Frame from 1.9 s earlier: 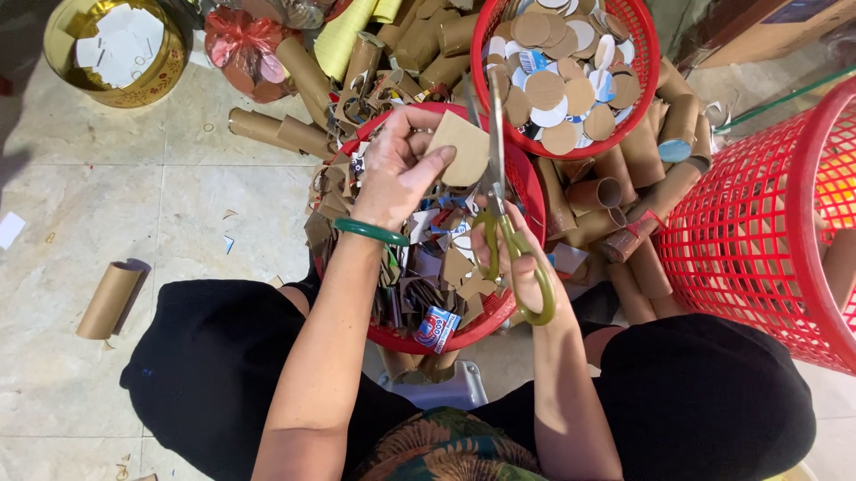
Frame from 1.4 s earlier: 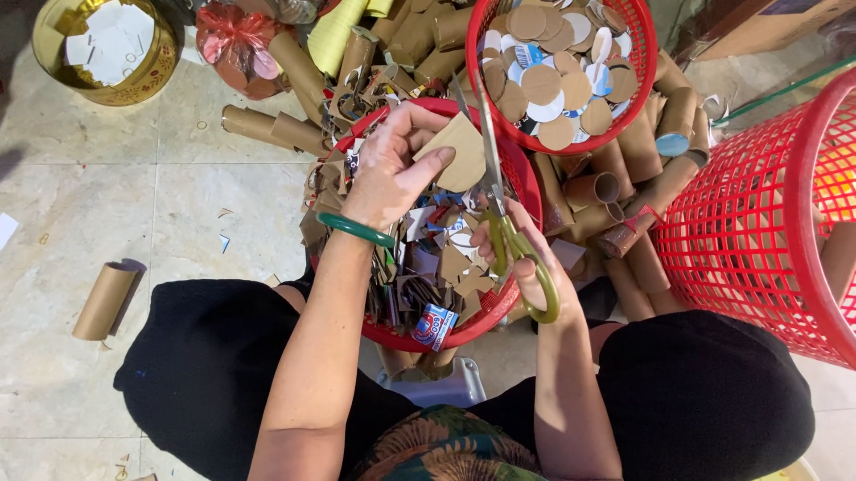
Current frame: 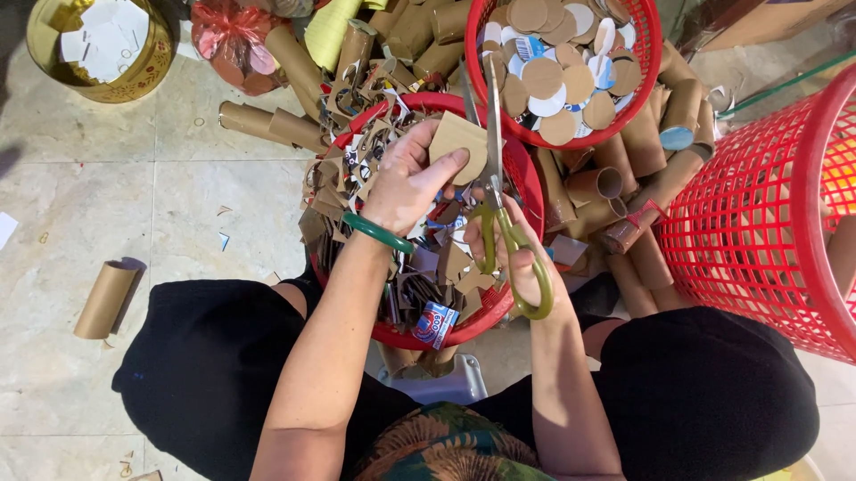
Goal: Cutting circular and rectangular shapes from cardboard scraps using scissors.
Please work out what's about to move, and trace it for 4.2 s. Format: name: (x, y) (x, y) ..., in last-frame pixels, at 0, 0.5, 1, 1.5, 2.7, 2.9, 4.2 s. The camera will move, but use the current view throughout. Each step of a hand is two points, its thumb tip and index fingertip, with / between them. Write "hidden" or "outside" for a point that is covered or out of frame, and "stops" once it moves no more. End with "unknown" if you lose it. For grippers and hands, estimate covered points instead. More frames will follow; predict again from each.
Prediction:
scissors with olive-gold handles: (492, 198) (490, 208) (499, 209) (496, 210) (485, 200) (494, 181) (555, 172)
brown cardboard piece: (459, 147) (441, 136) (446, 143) (445, 156) (439, 160) (443, 148) (541, 55)
left hand: (463, 157)/(463, 134) (440, 142)/(435, 117) (443, 141)/(434, 121) (444, 152)/(442, 133) (436, 154)/(436, 143) (432, 142)/(432, 132) (431, 133)/(426, 132)
right hand: (530, 261)/(480, 192) (526, 265)/(471, 204) (534, 263)/(479, 205) (532, 260)/(477, 207) (501, 232)/(473, 208) (536, 220)/(470, 187) (575, 191)/(534, 172)

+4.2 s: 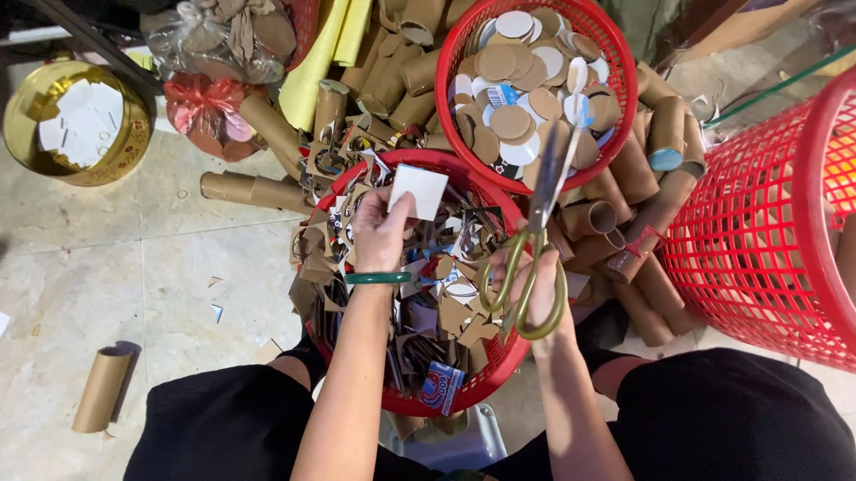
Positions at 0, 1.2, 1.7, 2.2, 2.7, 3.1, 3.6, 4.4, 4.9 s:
scissors with olive-gold handles: (538, 224) (492, 290) (482, 289) (479, 297) (477, 296) (470, 296) (464, 283) (489, 294) (504, 288)
white cardboard piece: (417, 192) (437, 221) (431, 235) (418, 239) (411, 232) (406, 234) (414, 210) (428, 232) (448, 238)
left hand: (407, 197)/(402, 195) (427, 237)/(430, 210) (424, 243)/(419, 217) (409, 238)/(398, 217) (401, 223)/(382, 213) (402, 223)/(391, 210) (420, 221)/(411, 195) (436, 249)/(441, 219) (454, 254)/(459, 234)
right hand: (560, 245)/(517, 223) (547, 389)/(477, 267) (535, 379)/(470, 274) (526, 375)/(465, 277) (527, 372)/(464, 288) (517, 362)/(460, 294) (507, 362)/(453, 269) (545, 365)/(469, 281) (560, 362)/(491, 274)

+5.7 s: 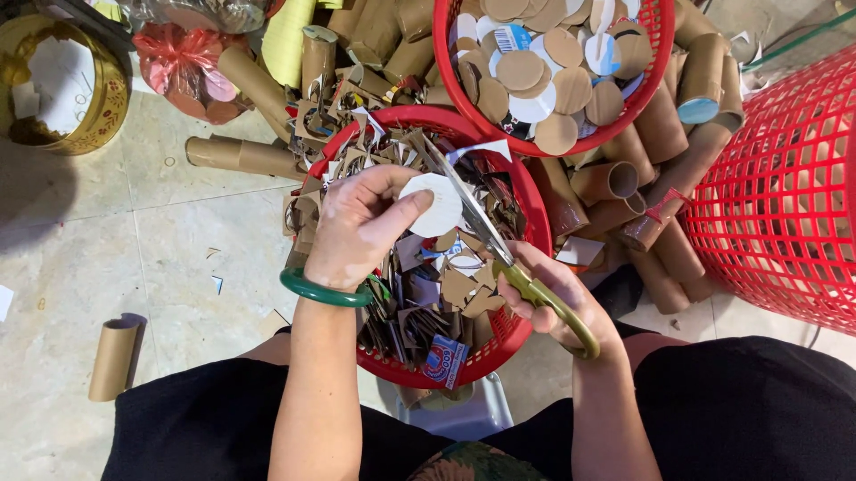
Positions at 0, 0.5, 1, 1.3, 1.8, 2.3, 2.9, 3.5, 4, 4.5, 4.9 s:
scissors with olive-gold handles: (503, 257) (517, 261) (515, 265) (514, 260) (511, 260) (554, 210) (568, 213) (500, 264) (503, 260) (512, 272) (506, 277)
white cardboard piece: (431, 204) (454, 212) (434, 203) (428, 197) (419, 147) (550, 83) stops
white cardboard piece: hidden hidden hidden hidden hidden hidden hidden (437, 179) (450, 186) (444, 192) (450, 216)
left hand: (424, 200)/(427, 187) (449, 204)/(441, 194) (430, 179)/(407, 174) (419, 173)/(401, 171) (411, 165)/(397, 152) (413, 249)/(410, 225) (430, 238)/(423, 236) (441, 189)/(412, 168) (456, 195)/(432, 176) (450, 204)/(432, 169) (458, 227)/(449, 190)
right hand: (553, 323)/(505, 245) (578, 337)/(505, 252) (551, 331)/(508, 260) (533, 308)/(509, 254) (531, 315)/(504, 261) (575, 227)/(530, 207) (587, 217)/(542, 205) (518, 333)/(500, 237) (522, 345)/(500, 241) (556, 367)/(499, 245) (554, 374)/(498, 249)

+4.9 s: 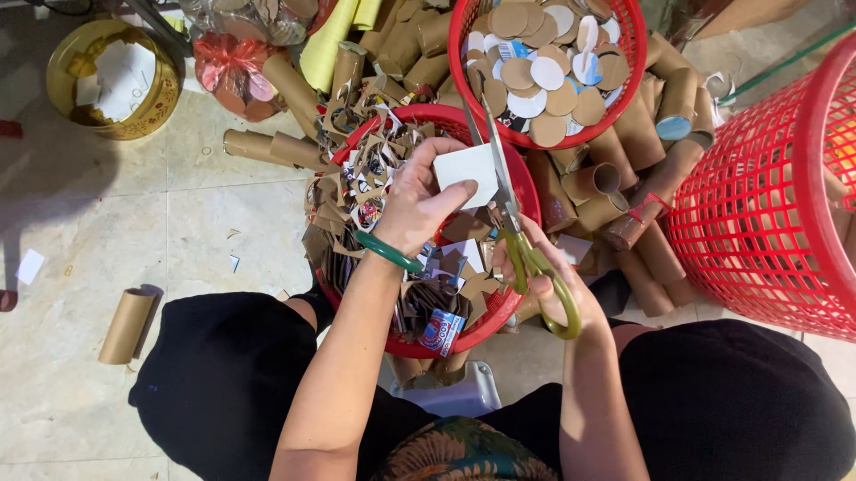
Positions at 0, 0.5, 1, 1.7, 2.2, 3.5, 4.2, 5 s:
scissors with olive-gold handles: (512, 224) (510, 226) (514, 229) (516, 232) (507, 232) (511, 229) (514, 226) (535, 206)
white cardboard piece: (467, 176) (462, 173) (459, 172) (457, 177) (457, 176) (461, 184) (468, 182) (494, 93)
left hand: (473, 185)/(467, 155) (462, 182)/(455, 150) (461, 177)/(447, 148) (457, 177)/(448, 152) (455, 166)/(442, 148) (465, 184)/(466, 167) (470, 183)/(471, 164) (431, 165)/(433, 163)
right hand: (551, 289)/(505, 213) (548, 283)/(491, 222) (550, 284)/(495, 223) (561, 289)/(498, 226) (544, 287)/(489, 225) (548, 285)/(493, 224) (554, 277)/(497, 223) (546, 227)/(526, 210)

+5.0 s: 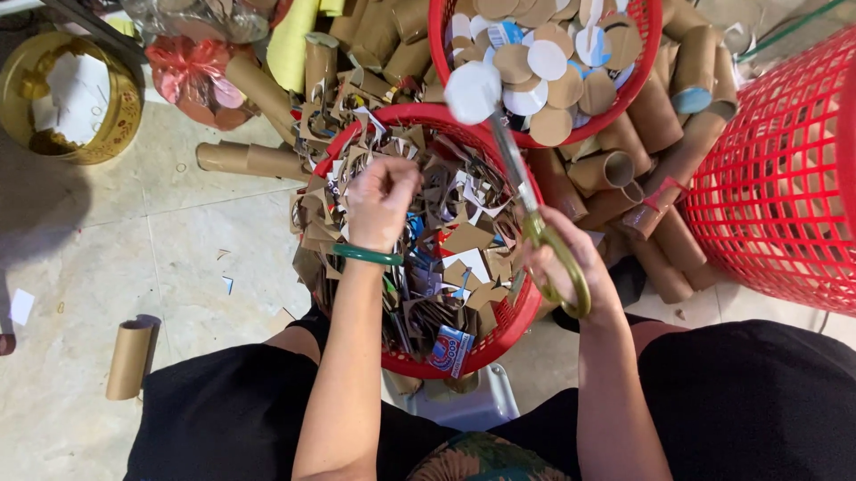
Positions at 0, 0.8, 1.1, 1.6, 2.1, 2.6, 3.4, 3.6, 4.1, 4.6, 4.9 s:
scissors with olive-gold handles: (530, 211) (552, 180) (504, 216) (508, 235) (511, 238) (500, 245) (497, 251) (504, 253) (503, 255) (492, 251) (491, 248)
white cardboard piece: (472, 92) (544, 55) stops
brown cardboard piece: hidden (449, 179) (437, 157) (448, 171) (448, 176) (440, 193) (436, 189) (433, 190) (426, 199) (427, 206) (435, 174)
left hand: (412, 172)/(415, 169) (443, 190)/(434, 190) (420, 165)/(413, 160) (433, 177)/(422, 171) (440, 180)/(427, 169) (426, 184)/(426, 155) (428, 181)/(418, 155) (425, 180)/(415, 148) (425, 182)/(411, 166) (431, 184)/(423, 169) (445, 184)/(426, 158)
right hand: (543, 238)/(521, 213) (567, 193)/(536, 180) (528, 273)/(511, 200) (521, 290)/(493, 225) (550, 302)/(493, 233) (546, 317)/(498, 225) (537, 324)/(475, 238) (548, 320)/(483, 242) (552, 324)/(480, 248) (523, 316)/(484, 247) (523, 316)/(474, 236)

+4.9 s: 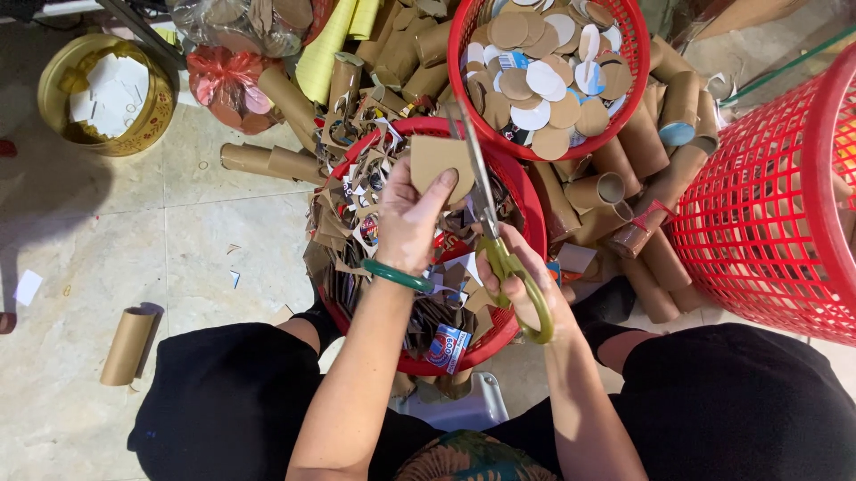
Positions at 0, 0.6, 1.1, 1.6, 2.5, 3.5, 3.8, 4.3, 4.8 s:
scissors with olive-gold handles: (490, 232) (503, 231) (509, 245) (500, 230) (508, 235) (505, 229) (514, 235) stops
brown cardboard piece: (441, 168) (444, 166) (446, 183) (454, 177) (461, 193) (460, 184) (452, 180) (443, 173) (431, 140)
left hand: (450, 177)/(434, 154) (445, 176)/(445, 155) (451, 194)/(446, 173) (454, 183)/(445, 160) (463, 196)/(461, 168) (461, 195)/(467, 176) (449, 193)/(450, 178) (439, 186)/(444, 167) (416, 161)/(420, 153)
right hand: (517, 287)/(474, 227) (540, 278)/(479, 221) (552, 295)/(489, 238) (545, 293)/(484, 226) (549, 295)/(494, 228) (550, 292)/(488, 226) (550, 289)/(492, 234) (541, 277)/(501, 237) (521, 273)/(495, 233)

